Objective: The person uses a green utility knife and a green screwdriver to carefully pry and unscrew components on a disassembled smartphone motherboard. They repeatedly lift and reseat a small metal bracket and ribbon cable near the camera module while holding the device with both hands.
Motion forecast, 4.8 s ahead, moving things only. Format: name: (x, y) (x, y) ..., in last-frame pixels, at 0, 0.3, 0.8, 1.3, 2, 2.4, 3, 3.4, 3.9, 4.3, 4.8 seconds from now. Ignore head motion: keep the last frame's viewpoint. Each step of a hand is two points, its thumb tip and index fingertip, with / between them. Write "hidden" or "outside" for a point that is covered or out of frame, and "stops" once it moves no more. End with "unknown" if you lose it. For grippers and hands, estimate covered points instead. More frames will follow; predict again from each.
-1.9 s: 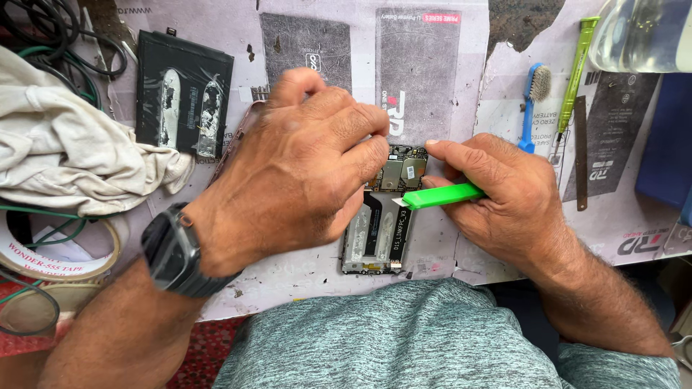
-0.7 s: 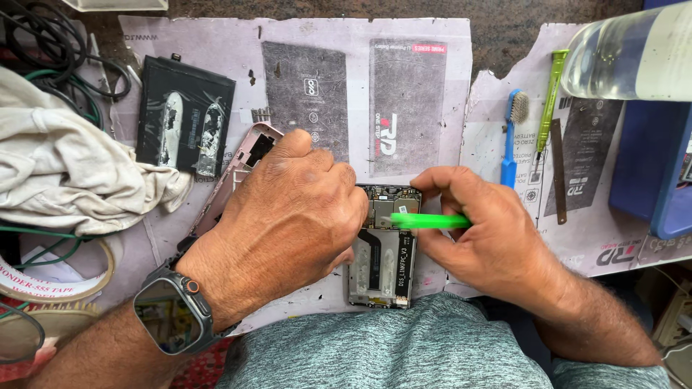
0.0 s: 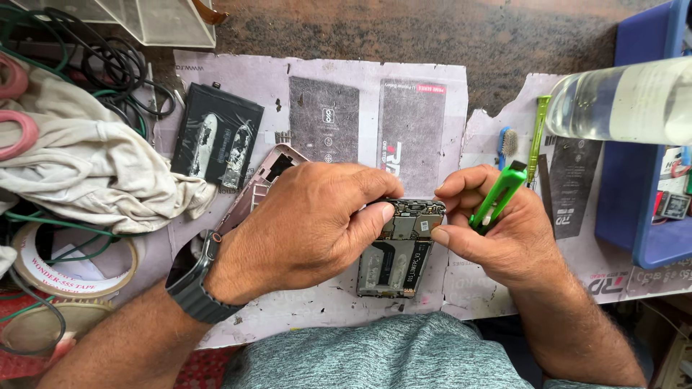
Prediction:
disassembled smartphone: (398, 244) (401, 241) (398, 239) (388, 238) (388, 238) (386, 238) stops
green utility knife: (497, 198) (500, 189) (486, 193) (447, 212) (446, 213) (446, 208) (479, 197) (476, 189) (517, 176) (447, 218) (447, 223)
left hand: (389, 212)/(398, 199) (386, 212)/(397, 198) (375, 234)/(390, 178) (366, 228)/(381, 183) (366, 221)/(377, 184) (368, 223)/(382, 180) (367, 218)/(395, 180) (370, 222)/(393, 186) (364, 218)/(388, 189) (364, 220)/(399, 179) (369, 216)/(397, 184)
right hand: (441, 234)/(444, 196) (445, 226)/(446, 188) (432, 216)/(430, 180) (420, 217)/(422, 179) (420, 217)/(421, 181) (416, 217)/(422, 188) (460, 210)/(462, 193) (490, 210)/(496, 181) (527, 201)/(537, 175) (441, 240)/(456, 199) (524, 172)/(547, 152)

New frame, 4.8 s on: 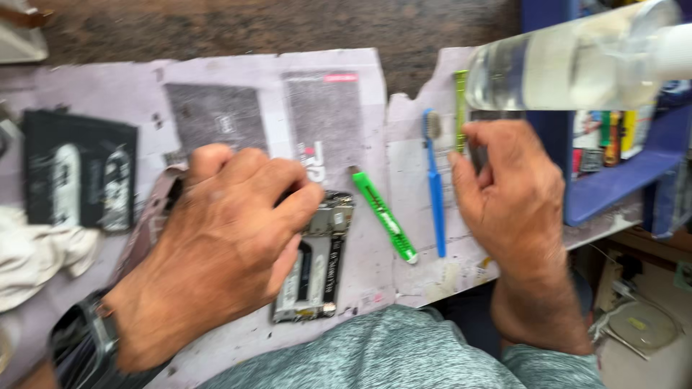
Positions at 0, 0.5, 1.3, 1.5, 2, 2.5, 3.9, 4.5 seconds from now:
green utility knife: (384, 215) (384, 215) (384, 215) (384, 215) (384, 215) (384, 215) (384, 215) (394, 201)
lime-green precision screwdriver: (461, 117) (503, 179) (411, 182) (408, 180) (409, 182) (408, 187) (469, 165) (448, 167)
left hand: (296, 234)/(319, 195) (289, 240)/(315, 202) (293, 240)/(316, 204) (292, 240)/(318, 205) (292, 242)/(316, 206) (292, 245)/(315, 204) (266, 252)/(296, 194) (275, 266)/(301, 205)
right hand: (453, 153)/(470, 130) (466, 169)/(478, 155) (420, 180)/(434, 167) (418, 180)/(427, 160) (423, 177)/(434, 165) (424, 187)/(434, 170) (469, 179)/(481, 186) (387, 215)/(385, 190)

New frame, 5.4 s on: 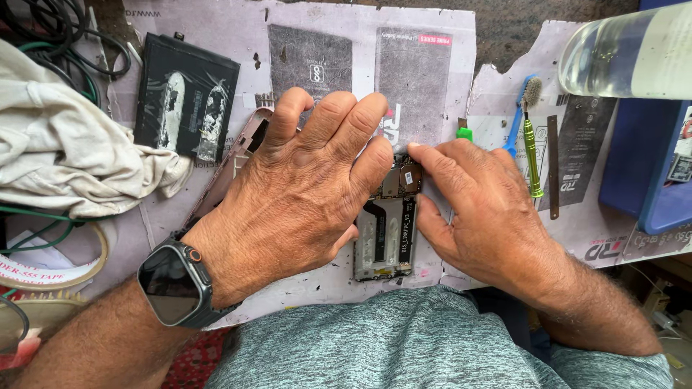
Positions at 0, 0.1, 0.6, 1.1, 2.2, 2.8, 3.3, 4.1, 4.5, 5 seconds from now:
disassembled smartphone: (387, 216) (388, 215) (392, 218) (395, 226) (422, 221) (418, 206) (410, 198) (396, 193) stops
left hand: (349, 220)/(377, 142) (347, 214)/(377, 142) (356, 217)/(385, 144) (355, 207)/(381, 155) (380, 250)/(412, 138) (373, 166)/(403, 124) (394, 191)/(407, 104) (412, 186)/(401, 73) (410, 187)/(399, 73) (402, 188)/(392, 73)
right hand: (423, 200)/(414, 145) (428, 200)/(425, 145) (413, 225)/(433, 148) (411, 228)/(437, 154) (442, 206)/(451, 154) (453, 190)/(459, 115) (449, 191)/(442, 127) (443, 190)/(423, 155) (442, 182)/(423, 158) (435, 186)/(419, 157)

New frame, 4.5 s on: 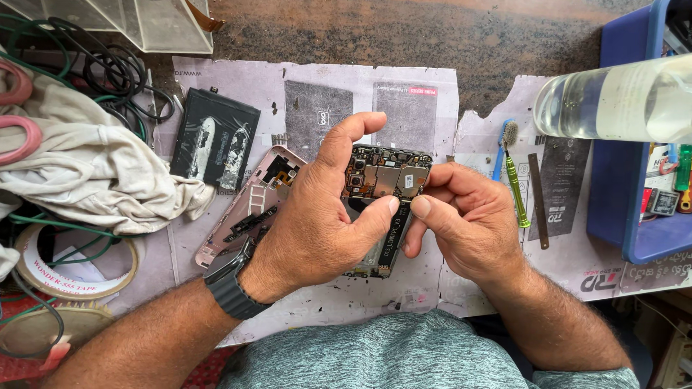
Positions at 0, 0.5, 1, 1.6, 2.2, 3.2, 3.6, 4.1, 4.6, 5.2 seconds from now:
right hand: (424, 202)/(408, 183) (417, 206)/(405, 182) (423, 203)/(404, 183) (418, 203)/(400, 188) (420, 203)/(402, 187) (416, 204)/(401, 188) (414, 206)/(400, 190) (410, 202)/(399, 191) (409, 199)/(399, 189) (418, 198)/(410, 179)

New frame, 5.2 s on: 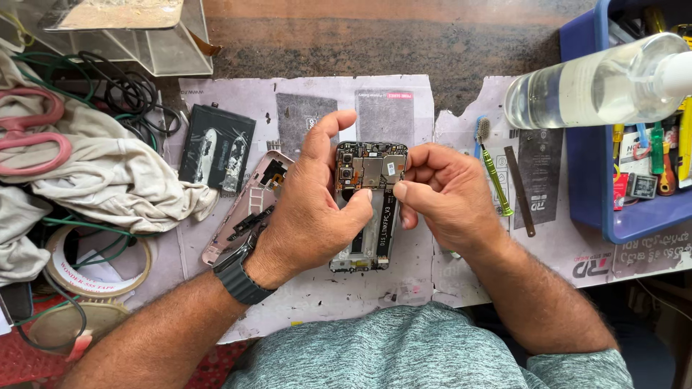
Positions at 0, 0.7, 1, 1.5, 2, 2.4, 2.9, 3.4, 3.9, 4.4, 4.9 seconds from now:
disassembled smartphone: (367, 205) (368, 203) (367, 201) (368, 199) (360, 206) (375, 200) (380, 195) (383, 188) stops
left hand: (365, 191)/(351, 112) (367, 194)/(354, 118) (367, 190)/(354, 117) (367, 191)/(356, 118) (376, 193)/(359, 122) (378, 195)/(361, 116) (366, 191)/(373, 140) (346, 191)/(367, 132) (354, 191)/(371, 137) (363, 183)/(368, 142) (362, 185)/(372, 138)
right hand: (401, 189)/(393, 172) (395, 189)/(390, 173) (398, 185)/(388, 170) (394, 186)/(390, 167) (391, 195)/(382, 180) (405, 185)/(397, 171) (405, 182)/(400, 164) (406, 168)/(397, 147) (389, 172)/(397, 143) (386, 175)/(397, 145) (383, 174)/(396, 141)

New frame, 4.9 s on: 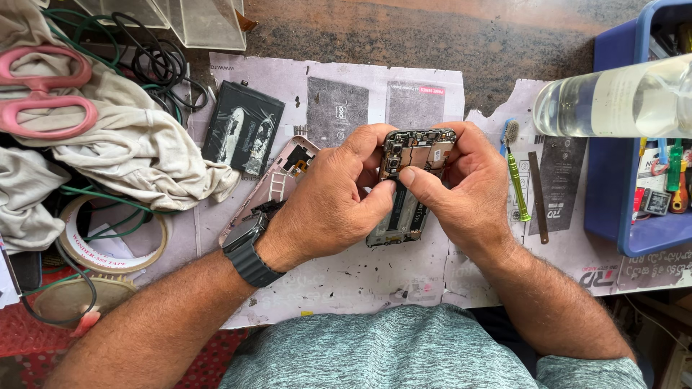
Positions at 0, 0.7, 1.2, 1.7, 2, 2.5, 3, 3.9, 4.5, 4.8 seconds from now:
disassembled smartphone: (408, 186) (406, 187) (409, 186) (409, 186) (408, 187) (406, 187) (406, 190) (393, 176) (407, 176) (404, 179)
left hand: (388, 183)/(403, 135) (385, 179)/(401, 137) (392, 181)/(402, 132) (384, 179)/(404, 133) (383, 180)/(400, 135) (383, 182)/(399, 137) (381, 182)/(397, 145) (375, 156)/(390, 112) (378, 162)/(397, 126) (376, 168)/(395, 132)
right hand: (408, 173)/(423, 139) (408, 176)/(420, 139) (410, 175)/(423, 141) (407, 176)/(422, 139) (406, 178)/(420, 143) (404, 176)/(419, 142) (405, 178)/(420, 145) (393, 148)/(406, 119) (405, 158)/(422, 125) (402, 164)/(419, 130)

